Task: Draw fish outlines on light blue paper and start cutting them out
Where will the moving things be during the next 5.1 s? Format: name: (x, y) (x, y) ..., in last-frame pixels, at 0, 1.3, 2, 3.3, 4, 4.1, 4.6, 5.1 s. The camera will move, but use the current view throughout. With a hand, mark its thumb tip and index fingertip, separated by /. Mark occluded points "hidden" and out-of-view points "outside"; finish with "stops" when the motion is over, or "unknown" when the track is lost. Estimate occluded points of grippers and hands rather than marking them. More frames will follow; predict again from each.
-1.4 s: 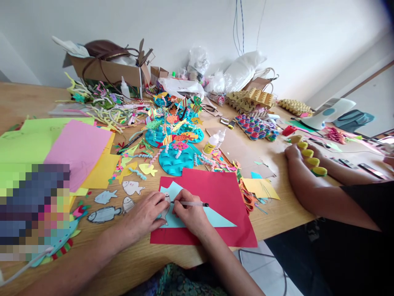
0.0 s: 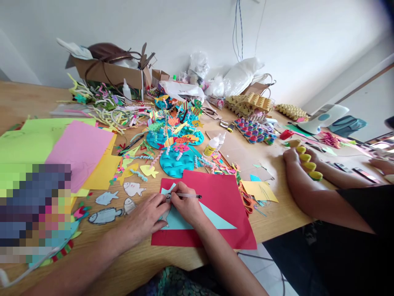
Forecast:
clear pen with black cap: (185, 196) (189, 226) (189, 197) (188, 195) stops
right hand: (174, 194)/(173, 196) (173, 220)/(172, 224) (175, 195)/(175, 197) (174, 193)/(173, 195) stops

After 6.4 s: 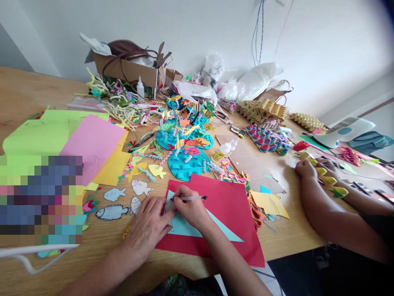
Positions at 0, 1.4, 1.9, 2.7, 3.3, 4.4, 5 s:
clear pen with black cap: (190, 198) (189, 198) (188, 199) (197, 197) (199, 233) stops
white paper fish template: (170, 208) (169, 208) (168, 209) (172, 207) (171, 209) (170, 196) (172, 197)
left hand: (164, 221)/(175, 211) (165, 221)/(176, 210) (167, 221)/(177, 210) (165, 220)/(174, 211) (168, 219)/(175, 202) (160, 209)/(175, 201) (159, 205)/(173, 195)
right hand: (177, 200)/(175, 200) (176, 201)/(174, 203) (175, 203)/(173, 204) (179, 197)/(179, 198) (188, 221)/(183, 208) (191, 220)/(186, 209) (192, 220)/(187, 209)

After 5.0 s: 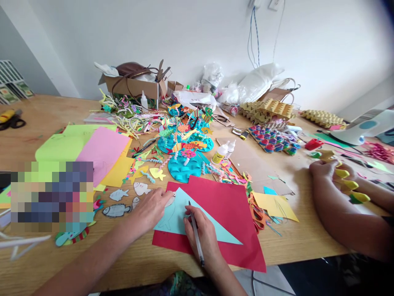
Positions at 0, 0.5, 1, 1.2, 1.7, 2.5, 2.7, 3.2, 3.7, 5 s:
clear pen with black cap: (196, 234) (196, 234) (196, 234) (196, 233) (187, 209) (181, 214) (181, 215) (178, 213) (183, 226) (175, 237)
white paper fish template: (171, 197) (170, 194) (168, 193) (169, 195) (168, 198) (167, 203) (166, 203) (164, 202) (165, 205) (165, 209)
left hand: (158, 205)/(172, 196) (162, 200)/(173, 199) (161, 198)/(174, 195) (161, 201)/(175, 194) (152, 206)/(164, 199) (153, 225)/(166, 217) (152, 226)/(166, 216) (153, 227)/(167, 213) (163, 215)/(174, 198) (147, 226)/(166, 218)
right hand: (189, 219)/(184, 208) (189, 219)/(184, 208) (188, 219)/(183, 208) (189, 219)/(184, 209) (178, 203)/(176, 187) (174, 206)/(169, 192) (176, 206)/(171, 192) (172, 209)/(169, 192) (178, 218)/(175, 203) (163, 224)/(160, 213)

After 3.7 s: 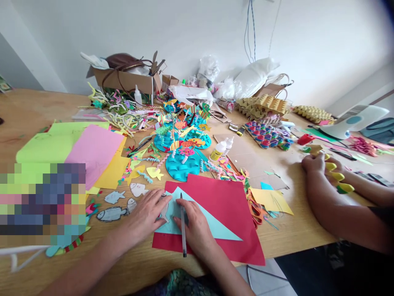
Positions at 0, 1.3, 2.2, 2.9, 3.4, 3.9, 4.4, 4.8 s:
clear pen with black cap: (183, 226) (176, 238) (181, 216) (187, 217) (184, 217) stops
left hand: (162, 216)/(173, 198) (146, 229)/(165, 219) (149, 228)/(166, 221) (149, 231)/(167, 225) (150, 233)/(165, 226) (151, 238)/(165, 228) (152, 236)/(165, 228) (154, 239)/(165, 229)
right hand: (177, 218)/(175, 203) (163, 225)/(159, 214) (170, 215)/(163, 199) (174, 219)/(167, 200) stops

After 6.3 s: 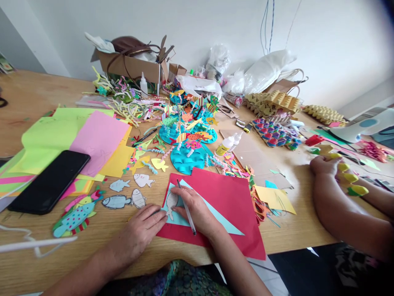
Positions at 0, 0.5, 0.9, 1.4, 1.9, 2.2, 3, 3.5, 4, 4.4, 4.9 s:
left hand: (159, 226)/(170, 219) (152, 221)/(166, 219) (152, 220)/(166, 217) (154, 221)/(167, 220) (156, 223)/(168, 220) (156, 225)/(168, 221) (161, 228)/(173, 222) (164, 224)/(175, 221) stops

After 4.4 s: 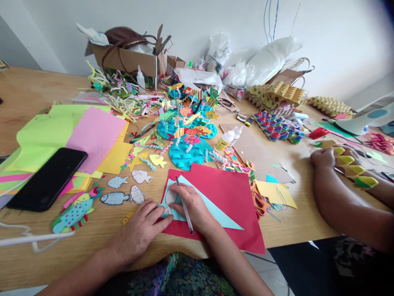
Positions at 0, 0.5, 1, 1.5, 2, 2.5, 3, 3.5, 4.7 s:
clear pen with black cap: (185, 206) (185, 207) (185, 208) (188, 210) (194, 205) (191, 207) (192, 215) (188, 214) (195, 210)
right hand: (171, 205)/(167, 191) (171, 205)/(167, 190) (171, 205)/(168, 190) (171, 200)/(168, 189) (178, 206)/(171, 207) (176, 209)/(172, 211) (175, 209)/(172, 200) (173, 206)/(169, 198) (178, 208)/(173, 208)

